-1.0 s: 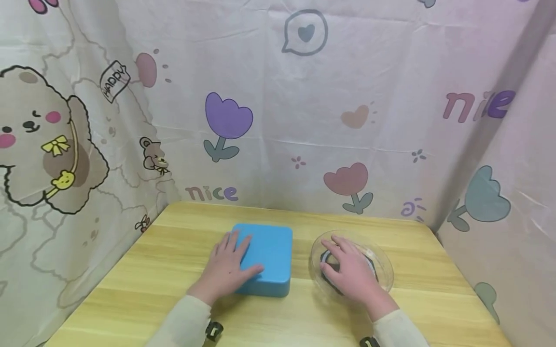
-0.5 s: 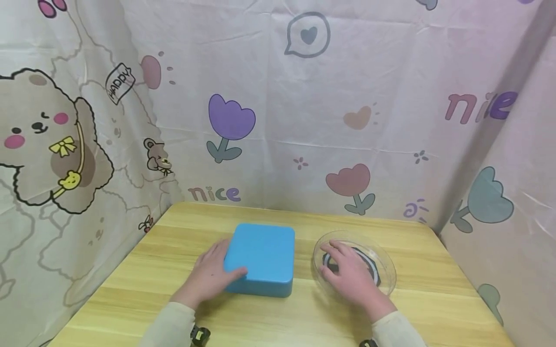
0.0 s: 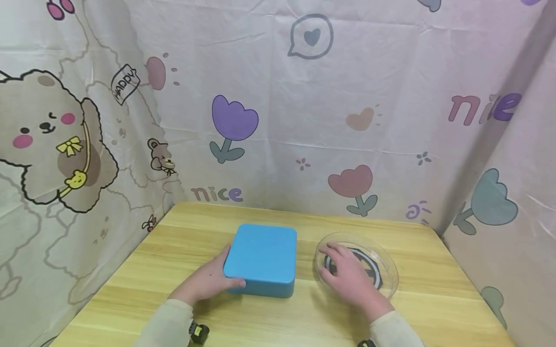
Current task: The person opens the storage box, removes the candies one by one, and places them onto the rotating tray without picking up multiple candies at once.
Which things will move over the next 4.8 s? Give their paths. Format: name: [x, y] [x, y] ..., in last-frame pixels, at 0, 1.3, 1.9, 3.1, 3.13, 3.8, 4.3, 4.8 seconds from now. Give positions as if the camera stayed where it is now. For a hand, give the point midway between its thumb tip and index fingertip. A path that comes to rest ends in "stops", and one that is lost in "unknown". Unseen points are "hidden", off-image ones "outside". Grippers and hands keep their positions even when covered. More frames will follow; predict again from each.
right hand: [313, 260] [251, 233] [236, 230] [234, 228] [234, 229] [235, 231] [235, 232] [243, 229]

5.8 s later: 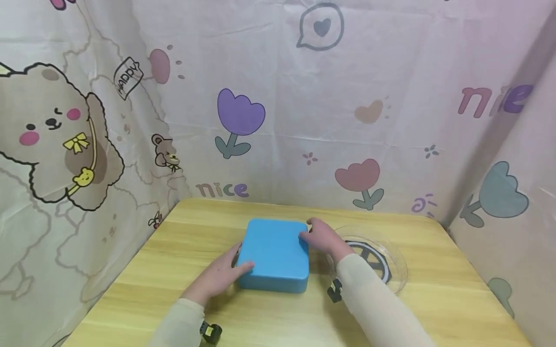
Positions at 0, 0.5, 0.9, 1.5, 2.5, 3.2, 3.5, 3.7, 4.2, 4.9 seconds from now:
blue square box lid: [275, 249] [276, 249] [278, 249] [279, 248] [250, 239] [211, 247] [203, 255] [202, 261] [204, 266] [204, 270]
left hand: [241, 252] [240, 243] [242, 244] [244, 244] [217, 235] [177, 242] [169, 249] [169, 254] [174, 263] unknown
right hand: [299, 228] [300, 246] [298, 248] [300, 243] [271, 242] [216, 265] [203, 275] [201, 282] stops

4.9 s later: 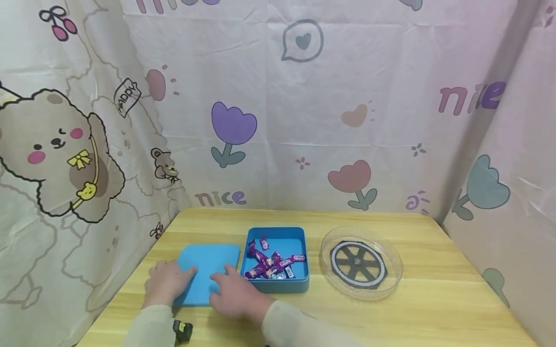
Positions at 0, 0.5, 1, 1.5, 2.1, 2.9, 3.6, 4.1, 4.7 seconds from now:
right hand: [201, 287] [225, 266] [254, 258] [262, 257] [259, 260] [264, 266] [267, 269] [266, 267] [270, 253]

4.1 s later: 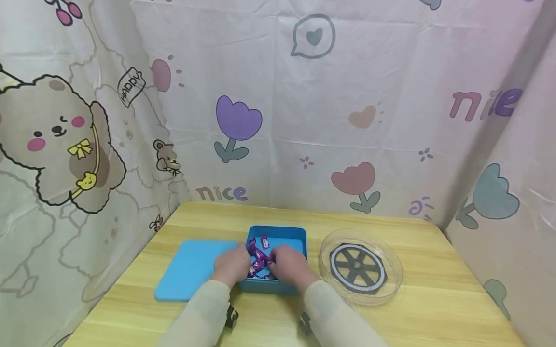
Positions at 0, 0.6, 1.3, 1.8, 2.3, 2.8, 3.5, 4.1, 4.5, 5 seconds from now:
purple wrapped candy: hidden [275, 250] [320, 245] [357, 250] [361, 255] [363, 257] stops
right hand: [264, 266] [270, 253] [314, 249] [357, 257] [361, 258] [348, 251] [306, 250] [278, 262] [263, 275] [263, 281]

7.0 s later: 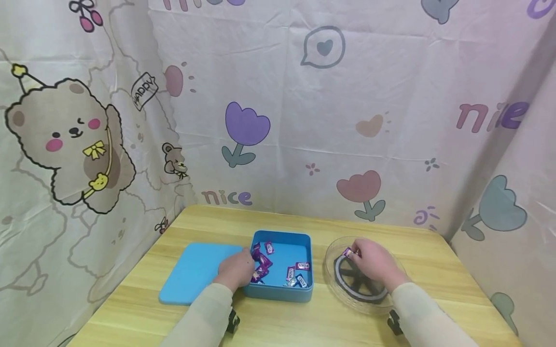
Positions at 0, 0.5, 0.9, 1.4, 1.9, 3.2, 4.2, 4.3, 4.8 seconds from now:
purple wrapped candy: [348, 254] [353, 263] [353, 264] hidden hidden [358, 267] stops
purple wrapped candy: [290, 273] [290, 273] [290, 273] [290, 273] [290, 273] [286, 269] [323, 245] [330, 245] [358, 254]
right hand: [347, 259] [353, 270] [353, 270] [333, 261] [304, 256] [279, 276] [315, 248] [324, 250] [353, 260]

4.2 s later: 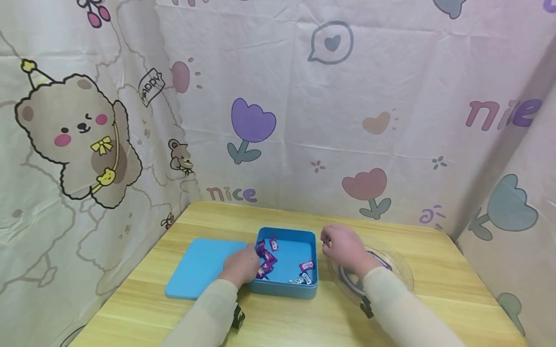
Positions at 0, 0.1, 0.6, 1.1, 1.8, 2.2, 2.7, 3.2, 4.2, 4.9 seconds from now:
purple wrapped candy: [328, 243] [335, 243] [363, 253] [365, 254] stops
purple wrapped candy: [264, 270] [264, 270] [264, 270] [264, 270] [264, 270] [264, 270] [264, 270] [265, 268] [283, 261] [305, 249]
right hand: [319, 246] [329, 248] [358, 258] [356, 261] [322, 258] [297, 262] [265, 270] [255, 274] [278, 270] [300, 254]

